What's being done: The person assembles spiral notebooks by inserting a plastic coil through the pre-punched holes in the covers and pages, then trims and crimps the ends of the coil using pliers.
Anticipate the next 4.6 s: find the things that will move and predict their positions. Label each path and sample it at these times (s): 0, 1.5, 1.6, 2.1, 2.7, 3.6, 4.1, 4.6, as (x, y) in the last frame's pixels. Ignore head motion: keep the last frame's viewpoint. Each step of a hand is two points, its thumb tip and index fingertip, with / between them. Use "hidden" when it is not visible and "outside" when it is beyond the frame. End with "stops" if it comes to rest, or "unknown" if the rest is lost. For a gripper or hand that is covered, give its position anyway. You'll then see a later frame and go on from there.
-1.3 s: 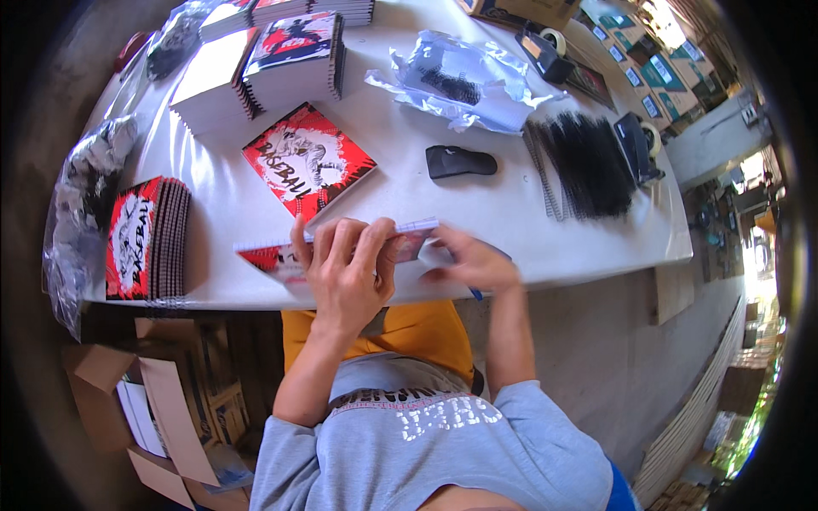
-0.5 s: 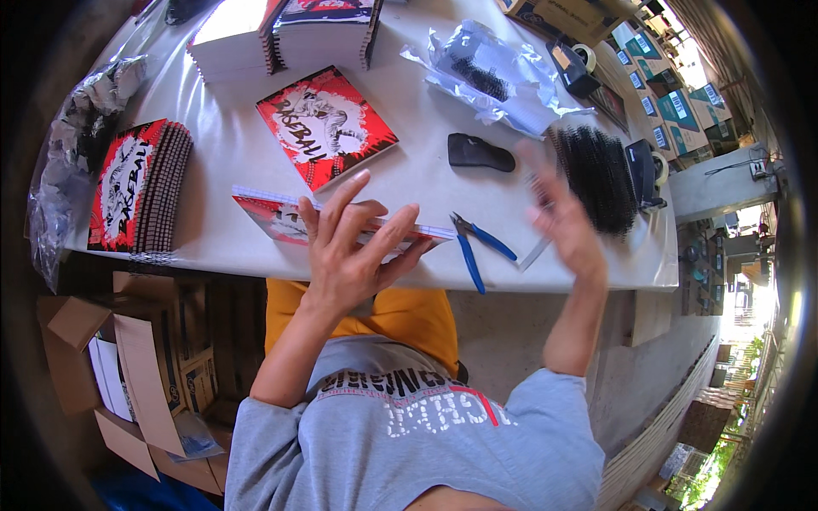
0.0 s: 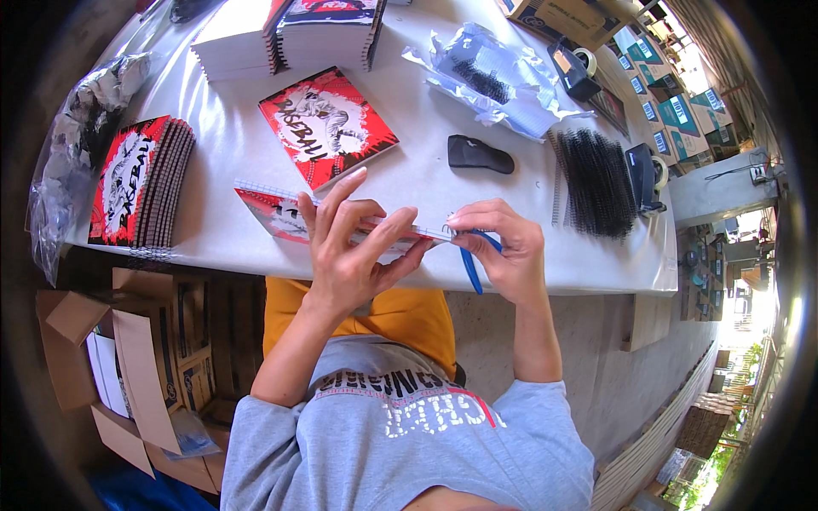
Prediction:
red baseball notebook: (339, 221) (335, 221) (337, 220) (333, 220) (328, 224) (342, 229) (381, 238) (391, 240)
black spiral coil: (467, 235) (475, 272) (487, 274) (478, 259) (473, 264) (454, 254) (411, 229) (409, 229)
black rubber pad: (481, 155) (477, 153) (477, 157) (464, 235) (497, 258) (402, 250) (357, 187) (378, 165)
left hand: (420, 240)/(413, 216) (410, 249)/(372, 234) (418, 250)/(377, 234) (421, 241)/(366, 234) (416, 242)/(373, 204) (379, 229)/(327, 209) (371, 228)/(286, 175) (371, 228)/(293, 177)
right hand: (456, 239)/(453, 223) (497, 170)/(492, 158) (496, 175)/(489, 158) (460, 236)/(440, 230) (444, 229)/(424, 218) (410, 229)/(371, 229) (393, 184)/(351, 174) (383, 176)/(351, 153)

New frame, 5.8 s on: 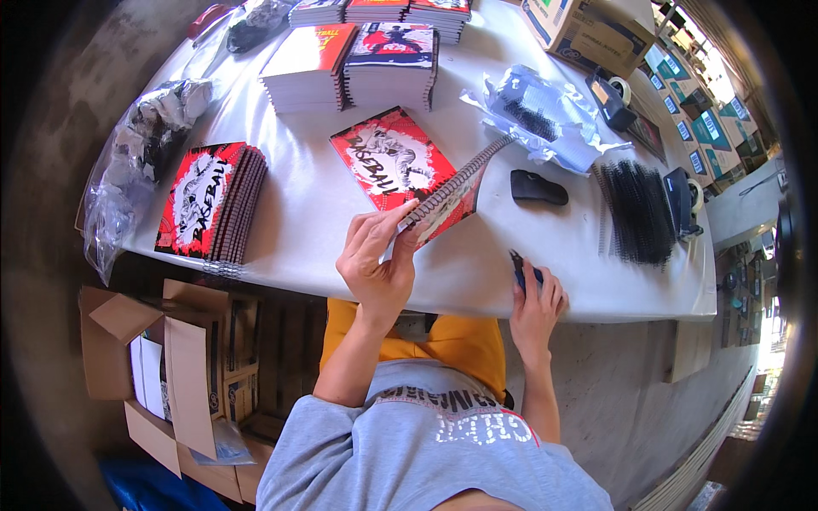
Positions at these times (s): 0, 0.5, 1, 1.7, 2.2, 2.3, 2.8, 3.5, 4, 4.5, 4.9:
red baseball notebook: (444, 207) (447, 207) (400, 235) (155, 207) (196, 206) (200, 202) (193, 199) stops
red baseball notebook: (390, 157) (390, 157) (390, 157) (390, 157) (390, 157) (390, 157) (406, 161) (407, 237) (406, 238) (398, 247) (393, 245)
black spiral coil: (456, 180) (457, 182) (404, 183) (131, 169) hidden hidden hidden hidden hidden hidden hidden
black spiral coil: hidden hidden hidden hidden hidden hidden hidden hidden (620, 214) (517, 253) (510, 260)
blue-handled pliers: (524, 273) (469, 278) (508, 275) (525, 278) stops
left hand: (415, 222)/(406, 200) (404, 233)/(412, 206) (326, 217)/(293, 189) (120, 255)/(109, 260) (158, 245)/(161, 229) (161, 241)/(165, 226) (162, 318)/(145, 297) (407, 241)/(415, 235) (438, 251)/(433, 229) (482, 264)/(439, 238) (485, 265)/(456, 238)
right hand: (516, 286)/(531, 261) (452, 292)/(448, 253) (506, 282)/(514, 256) (214, 121)/(219, 103) (234, 139)/(237, 142) (234, 135)/(239, 140) (431, 148)/(450, 145) (592, 192)/(610, 181) (624, 198)/(627, 168) (511, 262)/(503, 238) (507, 259)/(494, 248)

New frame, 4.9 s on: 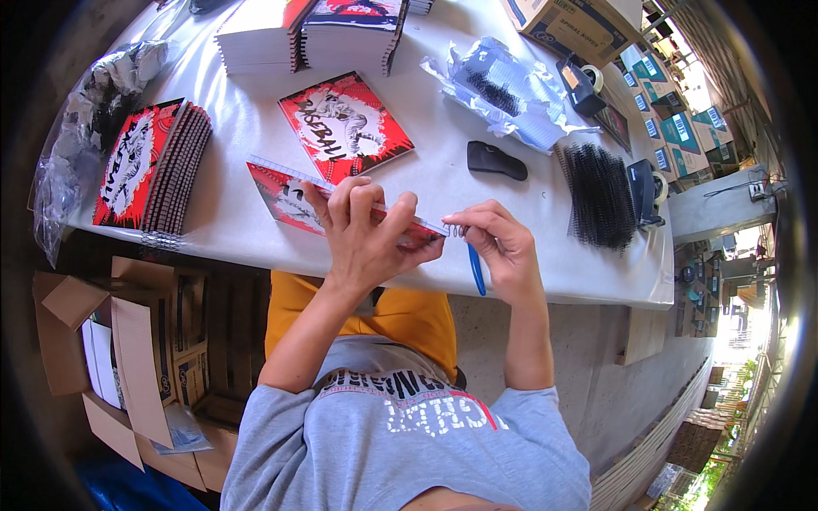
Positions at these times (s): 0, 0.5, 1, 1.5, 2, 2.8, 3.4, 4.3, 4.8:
red baseball notebook: (339, 211) (336, 204) (336, 208) (331, 217) (339, 219) (327, 220) (344, 229) (331, 276) (338, 257)
black spiral coil: (467, 233) (466, 232) (471, 234) (473, 234) (477, 268) (471, 272) (467, 236) (430, 233) (413, 214)
black rubber pad: (496, 161) (496, 161) (496, 161) (496, 161) (495, 160) (505, 228) (402, 195) (425, 194) (391, 155)
left hand: (439, 236)/(408, 206) (431, 234)/(412, 206) (441, 230)/(412, 215) (431, 230)/(397, 204) (429, 258)/(394, 232) (427, 246)/(377, 226) (369, 223)/(312, 200) (388, 224)/(336, 182) (386, 223)/(324, 170)
right hand: (463, 231)/(450, 219) (470, 235)/(452, 222) (465, 241)/(450, 222) (462, 237)/(453, 211) (509, 178)/(501, 159) (466, 229)/(451, 219) (415, 200)/(389, 189) (425, 193)/(405, 187) (409, 163)/(387, 151)

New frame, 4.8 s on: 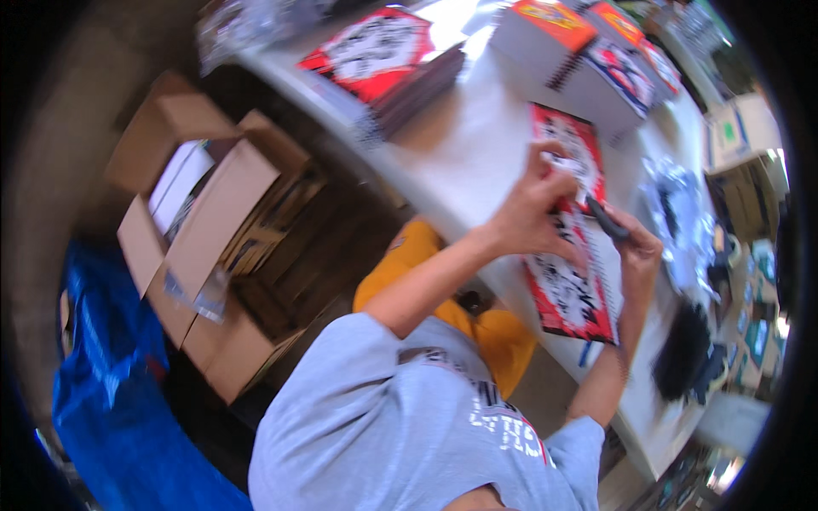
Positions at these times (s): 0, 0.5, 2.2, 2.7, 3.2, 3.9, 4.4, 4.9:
red baseball notebook: (569, 275) (588, 271) (643, 237) (561, 175) outside (385, 51) (395, 50) (395, 50)
red baseball notebook: (569, 147) (569, 147) (569, 147) (569, 147) (569, 147) (569, 147) (578, 174) (619, 238)
black spiral coil: (598, 275) (589, 258) (632, 219) (587, 146) hidden hidden hidden hidden
black rubber pad: (606, 220) (619, 238) (644, 272) stops
blue-handled pliers: (587, 351) hidden (588, 285) (613, 329) stops
left hand: (578, 267)/(569, 196) (571, 247)/(540, 168) (574, 222)/(590, 207) (459, 113)/(412, 70) outside (310, 59)/(315, 52) (523, 161)/(514, 117) (581, 191)/(592, 184)
right hand: (611, 235)/(606, 216) (598, 233)/(593, 205) (575, 300)/(580, 265) (598, 222)/(620, 201) outside (457, 62)/(497, 60) (595, 183)/(613, 186) (661, 287)/(680, 281)

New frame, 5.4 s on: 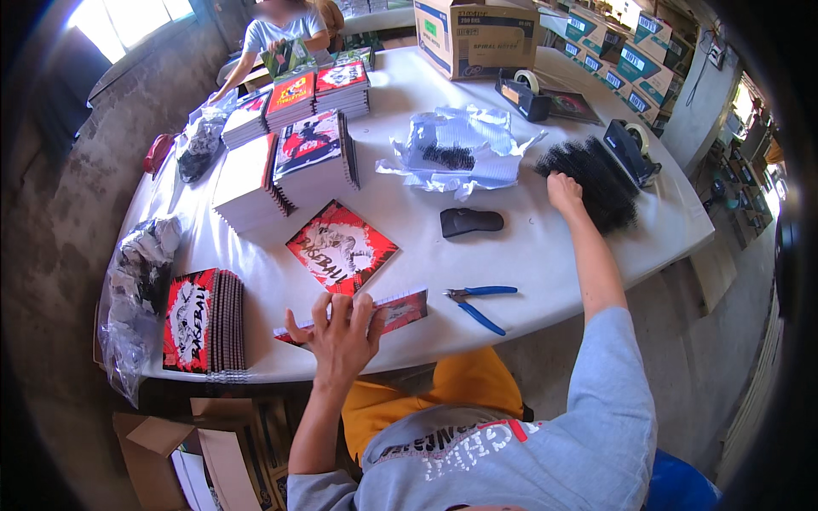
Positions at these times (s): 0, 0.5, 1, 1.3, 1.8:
black spiral coil: hidden (541, 202) (459, 283) (451, 291) (463, 292)
left hand: (379, 308)/(365, 304) (396, 321)/(373, 297) (432, 306)/(389, 300) (435, 309)/(399, 294) (438, 316)/(404, 290)
right hand: (556, 187)/(556, 175) (536, 198)/(525, 167) (447, 293)/(435, 279) (442, 303)/(431, 290) (457, 311)/(443, 303)

